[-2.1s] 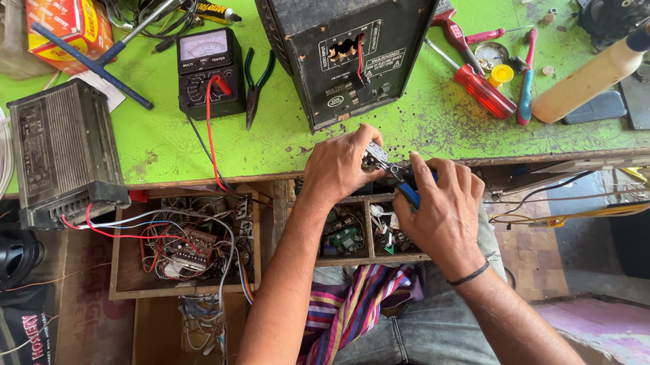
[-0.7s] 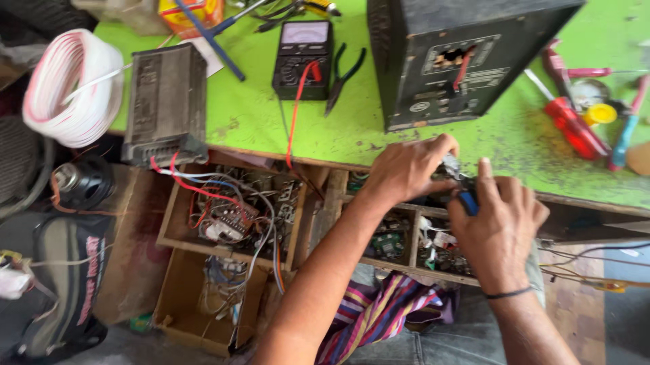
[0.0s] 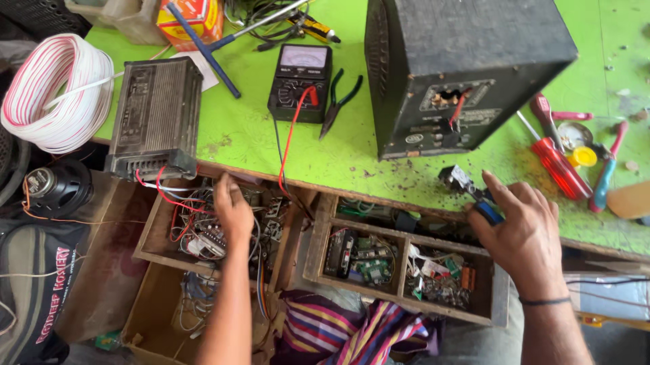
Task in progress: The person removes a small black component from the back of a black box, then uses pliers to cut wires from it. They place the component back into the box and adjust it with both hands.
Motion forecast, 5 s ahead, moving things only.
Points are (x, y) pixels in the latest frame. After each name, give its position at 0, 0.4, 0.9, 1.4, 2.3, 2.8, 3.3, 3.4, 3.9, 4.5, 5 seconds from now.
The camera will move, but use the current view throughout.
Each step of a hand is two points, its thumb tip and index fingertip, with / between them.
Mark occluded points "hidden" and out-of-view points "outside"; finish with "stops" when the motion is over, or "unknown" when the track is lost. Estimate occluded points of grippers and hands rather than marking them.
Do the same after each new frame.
blue-handled cutting pliers: (485, 205) (486, 217) (494, 217) (490, 212) stops
left hand: (235, 184)/(229, 170) (234, 145)/(228, 134) (243, 157)/(235, 145) (250, 169)/(238, 153) (260, 187)/(223, 170) stops
right hand: (469, 212)/(485, 174) (469, 218)/(492, 180) (475, 221)/(498, 183) stops

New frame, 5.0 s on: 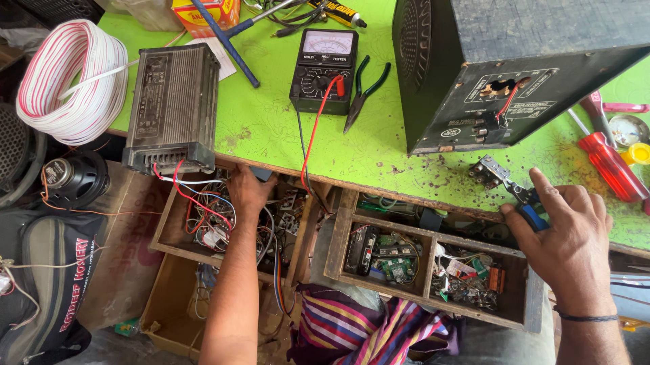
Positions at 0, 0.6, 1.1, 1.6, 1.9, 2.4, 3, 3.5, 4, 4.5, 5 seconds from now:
left hand: (276, 177)/(241, 160) (276, 178)/(249, 160) (275, 178)/(248, 170) (275, 178)/(251, 166) (276, 178)/(255, 171) (276, 176)/(249, 169) (276, 175)/(253, 163) (277, 177)/(256, 167) (277, 175)/(251, 165) (276, 175)/(249, 167) (276, 175)/(259, 167)

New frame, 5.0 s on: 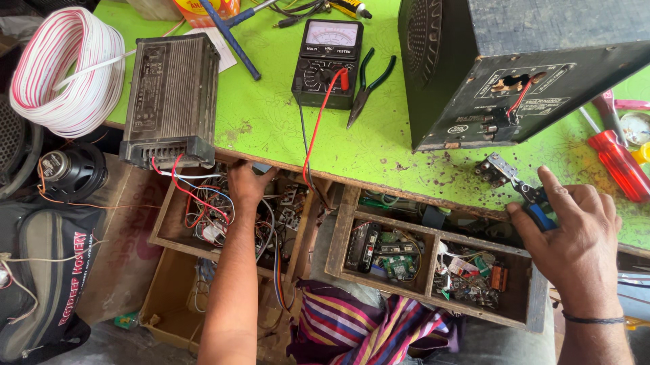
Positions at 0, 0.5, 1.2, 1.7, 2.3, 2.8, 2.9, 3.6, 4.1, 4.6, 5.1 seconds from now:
small black terminal component: (495, 170) (495, 170) (496, 170) (497, 170) (496, 170) (496, 170) (496, 170) (495, 170) (493, 171) (489, 166) (481, 150)
blue-handled cutting pliers: (535, 206) (536, 205) (537, 206) (537, 206) (536, 206) (537, 206) (538, 206) (536, 205) (533, 207) (525, 200) (516, 174)
left hand: (277, 169)/(259, 161) (276, 170)/(250, 162) (276, 169)/(249, 161) (277, 169)/(259, 159) (276, 168)/(257, 155) (275, 168)/(254, 154) (275, 167)/(256, 157) (276, 169)/(255, 155) (274, 171)/(253, 151) (292, 180)/(269, 165) (479, 180)/(462, 135)
right hand: (512, 210)/(544, 177) (512, 210)/(545, 177) (513, 210)/(544, 178) (513, 210)/(544, 178) (513, 210)/(545, 177) (514, 210)/(545, 177) (514, 210)/(545, 178) (512, 210)/(544, 177) (510, 208)/(542, 172) (504, 204)/(538, 163) (503, 184)/(532, 145)

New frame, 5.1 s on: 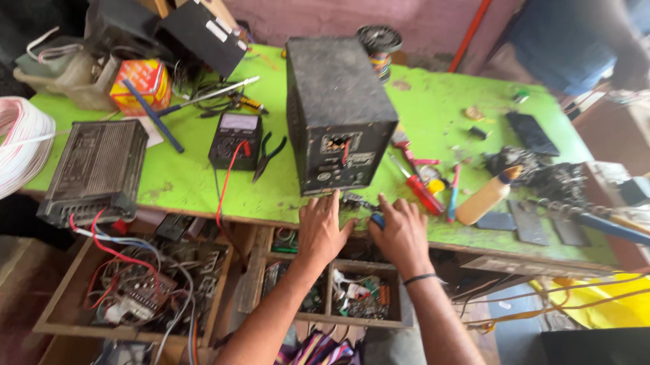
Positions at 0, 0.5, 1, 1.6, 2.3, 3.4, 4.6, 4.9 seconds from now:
small black terminal component: (351, 201) (350, 201) (349, 201) (349, 201) (350, 201) (352, 198) (348, 151) (343, 150)
blue-handled cutting pliers: (376, 215) (375, 215) (372, 215) (371, 213) (368, 213) (406, 199) stops
left hand: (353, 221)/(335, 190) (355, 215)/(351, 185) (354, 214)/(350, 185) (356, 213)/(352, 185) (357, 214)/(354, 184) (355, 207)/(354, 189) (331, 164)/(330, 135) (329, 160)/(330, 140)
right hand: (370, 223)/(381, 195) (368, 222)/(379, 191) (366, 222)/(377, 194) (368, 221)/(377, 194) (364, 218)/(377, 190) (365, 209)/(376, 190) (354, 161)/(359, 139) (350, 159)/(353, 137)

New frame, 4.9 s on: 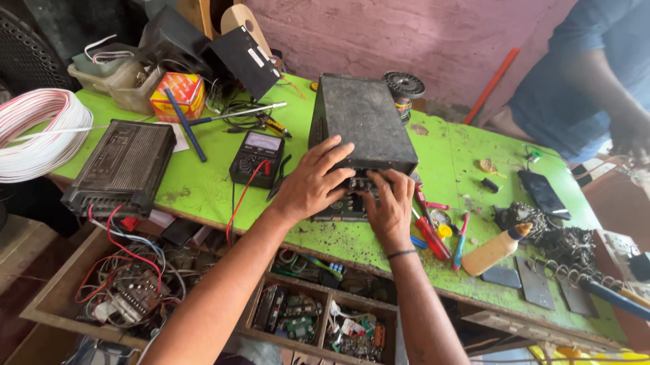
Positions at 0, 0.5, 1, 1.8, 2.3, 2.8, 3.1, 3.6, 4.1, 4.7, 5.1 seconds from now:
small black terminal component: (360, 185) (360, 185) (359, 185) (425, 196) (399, 199) (374, 203) stops
left hand: (344, 191)/(349, 173) (348, 196)/(353, 174) (347, 195)/(354, 173) (353, 201)/(351, 166) (349, 193)/(350, 170) stops
right hand: (364, 194)/(370, 173) (366, 195)/(369, 173) (365, 198)/(360, 193) (408, 201)/(415, 191) (369, 191)/(373, 175) (364, 195)/(376, 184) (367, 195)/(370, 189) (364, 192)/(368, 189) (358, 206)/(373, 194) (374, 206)/(392, 192) (372, 203)/(388, 191)

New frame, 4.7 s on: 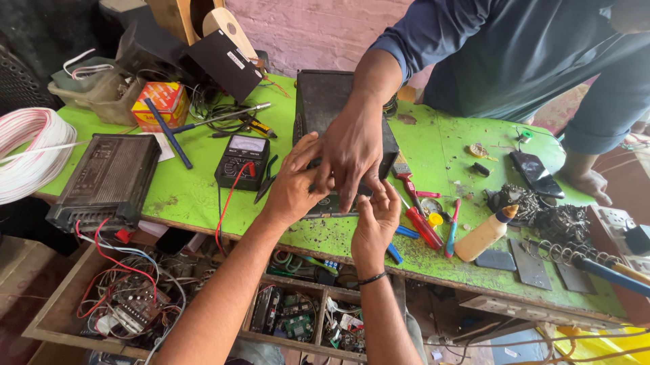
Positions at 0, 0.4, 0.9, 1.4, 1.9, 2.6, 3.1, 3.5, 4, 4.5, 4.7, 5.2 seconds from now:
small black terminal component: (364, 201) (364, 200) (365, 199) (364, 204) (364, 208) (360, 197) (384, 184) (355, 195) (357, 196) (352, 198) (350, 186) (349, 184)
left hand: (334, 185)/(329, 174) (333, 190)/(331, 177) (334, 188)/(332, 178) (334, 189)/(334, 178) (335, 190)/(336, 178) (336, 184)/(338, 165) (326, 172)/(331, 163) (327, 174)/(336, 154) (336, 181)/(336, 153) (342, 187)/(338, 155) (344, 183)/(335, 167) (344, 185)/(335, 172)
right hand: (363, 200)/(380, 184) (361, 197)/(376, 183) (354, 200)/(371, 182) (352, 203)/(363, 189) (352, 212)/(366, 198) (354, 186)/(372, 173) (386, 192)/(395, 185) (336, 181)/(365, 168) (336, 182)/(362, 170) (337, 184)/(360, 170) (334, 183)/(362, 169) (335, 186)/(360, 178)

